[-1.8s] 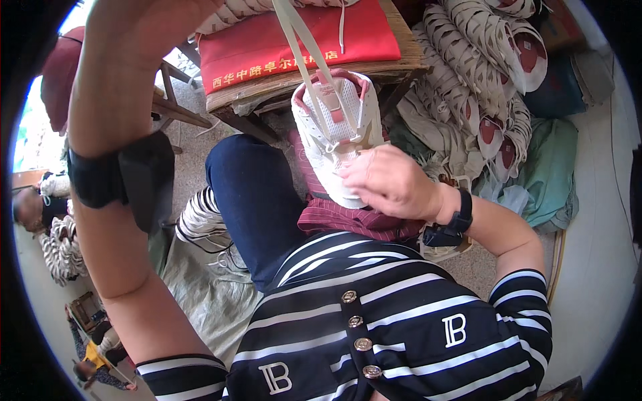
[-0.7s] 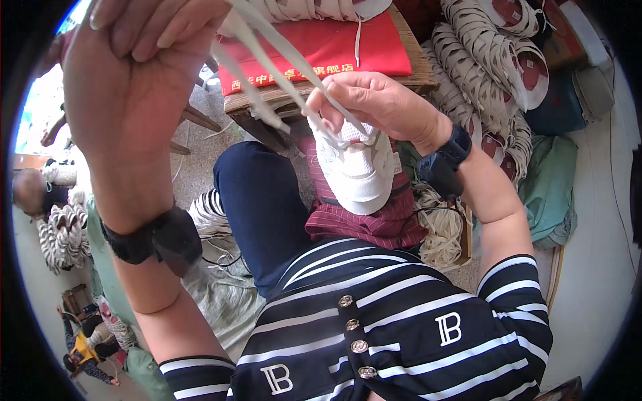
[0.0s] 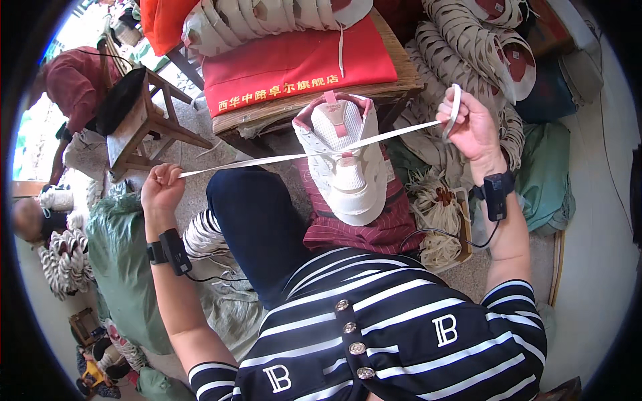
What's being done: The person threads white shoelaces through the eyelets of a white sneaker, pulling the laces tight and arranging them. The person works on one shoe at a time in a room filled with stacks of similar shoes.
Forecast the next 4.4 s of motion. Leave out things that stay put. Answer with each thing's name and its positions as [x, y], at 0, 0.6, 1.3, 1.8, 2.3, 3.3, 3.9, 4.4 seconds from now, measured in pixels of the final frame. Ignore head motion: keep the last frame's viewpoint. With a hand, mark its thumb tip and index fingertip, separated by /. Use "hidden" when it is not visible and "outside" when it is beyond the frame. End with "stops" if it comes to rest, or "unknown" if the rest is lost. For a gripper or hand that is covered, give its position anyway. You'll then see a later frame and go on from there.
white sneaker with pink collar: [343, 157] [343, 157] [343, 157] [345, 158] [350, 159] [347, 155] [336, 178] [345, 178]
white shoelace: [336, 151] [348, 154] [347, 155] [344, 157] [348, 156] [346, 156] [337, 156] [436, 88]
left hand: [154, 161]/[153, 171] [138, 172]/[141, 164] [312, 159]/[322, 175] [320, 169]/[320, 182] [324, 163]/[327, 142] [328, 152]/[320, 149] [354, 85]/[341, 77] [357, 93]/[379, 99]
right hand: [459, 88]/[453, 92] [519, 150]/[522, 155] [373, 153]/[376, 165] [370, 155]/[376, 151] [373, 150]/[363, 131] [363, 140]/[370, 137] [371, 115]/[366, 118] unknown

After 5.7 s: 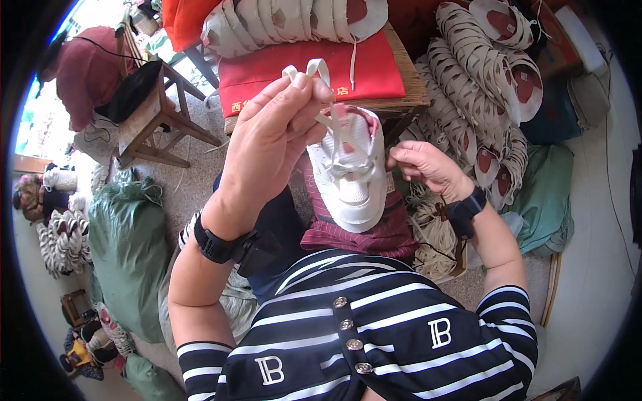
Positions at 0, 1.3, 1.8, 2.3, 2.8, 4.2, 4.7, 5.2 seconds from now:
white shoelace: [336, 135] [318, 84] [376, 136] [374, 139] [375, 145] [347, 159] stops
left hand: [301, 76]/[328, 95] [256, 70]/[278, 65] [331, 172]/[330, 167] [330, 183]/[326, 171] [335, 171]/[325, 175] [140, 160]/[142, 162] [289, 143]/[301, 147] [318, 165]/[324, 174]
right hand: [393, 152]/[390, 161] [373, 82]/[354, 83] [444, 75]/[428, 71] [429, 80]/[412, 77] [441, 81]/[427, 75] [539, 130]/[536, 122] [395, 130]/[388, 127] [375, 158]/[379, 165]

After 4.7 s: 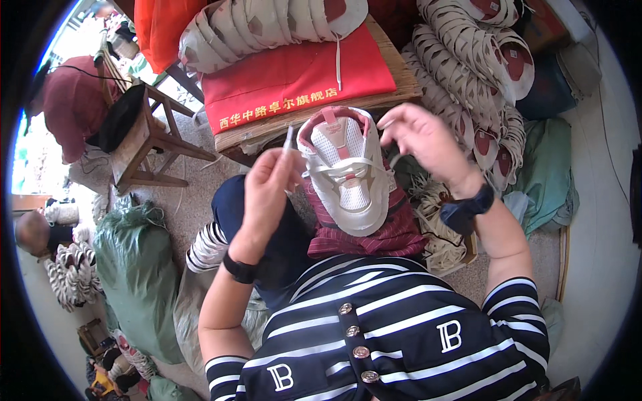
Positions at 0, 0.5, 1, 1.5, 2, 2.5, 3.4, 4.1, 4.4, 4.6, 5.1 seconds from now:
left hand: [284, 153]/[297, 155] [316, 172]/[323, 179] [317, 170]/[310, 174] [324, 167]/[316, 176] [314, 171]/[315, 154] [322, 164]/[315, 163] [303, 152]/[316, 149] [327, 165]/[326, 156] [332, 165]/[330, 156] [337, 162]/[333, 154] [343, 164]/[336, 153]
right hand: [392, 127]/[384, 124] [373, 158]/[379, 164] [370, 161]/[369, 146] [370, 172]/[373, 161] [376, 157]/[367, 142] [364, 148]/[373, 143] [359, 147]/[357, 140] [359, 154]/[360, 146] [359, 158]/[361, 149] [360, 151]/[360, 145] [360, 152]/[353, 142]

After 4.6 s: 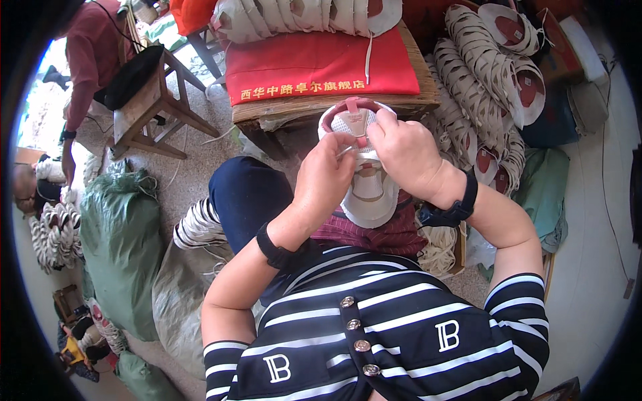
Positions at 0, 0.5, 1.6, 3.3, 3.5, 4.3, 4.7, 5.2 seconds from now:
white sneaker with pink collar: [364, 162] [362, 163] [365, 165] [355, 172] [360, 169] [367, 163] stops
left hand: [353, 152]/[350, 144] [358, 155]/[352, 143] [363, 144]/[353, 138] [337, 159]/[333, 153] [333, 160]/[331, 153] [346, 150]/[344, 146] [352, 151]/[349, 145] [345, 147]/[344, 141]
right hand: [378, 144]/[379, 138] [378, 145]/[373, 135] [373, 138]/[370, 125] [325, 118]/[321, 114] [320, 105]/[312, 104] [377, 131]/[379, 111] [376, 143]/[380, 130] [377, 146]/[379, 136]

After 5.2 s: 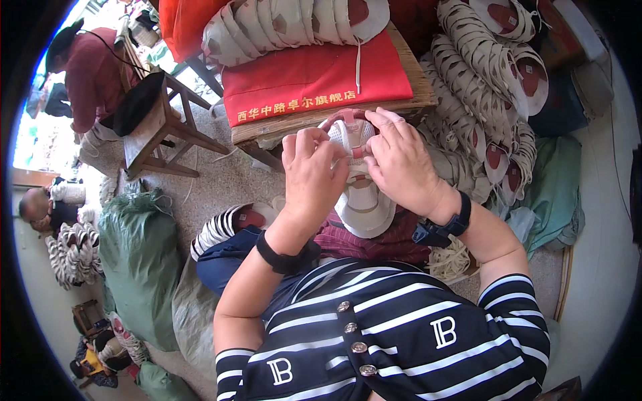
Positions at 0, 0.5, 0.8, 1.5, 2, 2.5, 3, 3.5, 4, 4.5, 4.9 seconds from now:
white shoelace: [357, 165] [356, 171] [359, 169] [373, 160] [364, 161] [355, 167] [351, 165] [346, 160] [352, 171] [356, 160] [354, 159]
left hand: [342, 159]/[339, 154] [317, 160]/[316, 152] [338, 191]/[331, 185] [341, 193]/[344, 193] [322, 172]/[324, 160] [332, 153]/[331, 145] [270, 150]/[269, 146] [185, 174]/[184, 172] [294, 164]/[291, 151] [336, 162]/[324, 157] [323, 170]/[317, 164]
right hand: [373, 156]/[374, 146] [389, 140]/[392, 139] [385, 119]/[380, 122] [482, 85]/[491, 97] [543, 84]/[540, 84] [374, 167]/[375, 156] [379, 166]/[381, 155] [388, 164]/[387, 155] [372, 155]/[371, 141] [379, 141]/[378, 136] [377, 155]/[383, 157]

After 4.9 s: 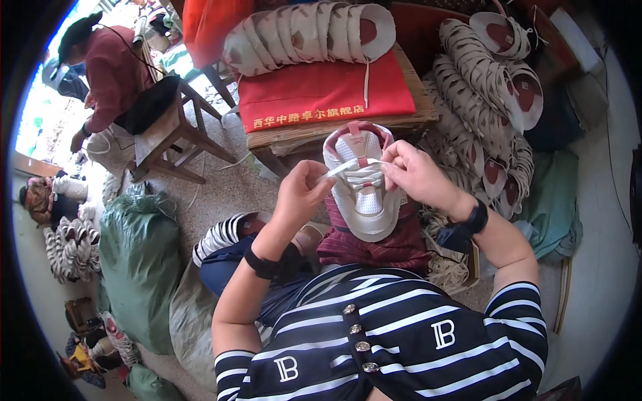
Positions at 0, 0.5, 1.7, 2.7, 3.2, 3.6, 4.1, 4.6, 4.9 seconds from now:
left hand: [331, 179]/[325, 173] [337, 171]/[332, 161] [240, 194]/[242, 196] [286, 170]/[291, 164] [339, 175]/[338, 170] [346, 172]/[343, 165] [337, 167]/[332, 162] [333, 186]/[328, 183] [333, 187]/[328, 182]
right hand: [382, 164]/[387, 167] [376, 148]/[378, 146] [458, 142]/[452, 141] [406, 148]/[402, 144] [379, 149]/[376, 141] [372, 145]/[370, 139] stops

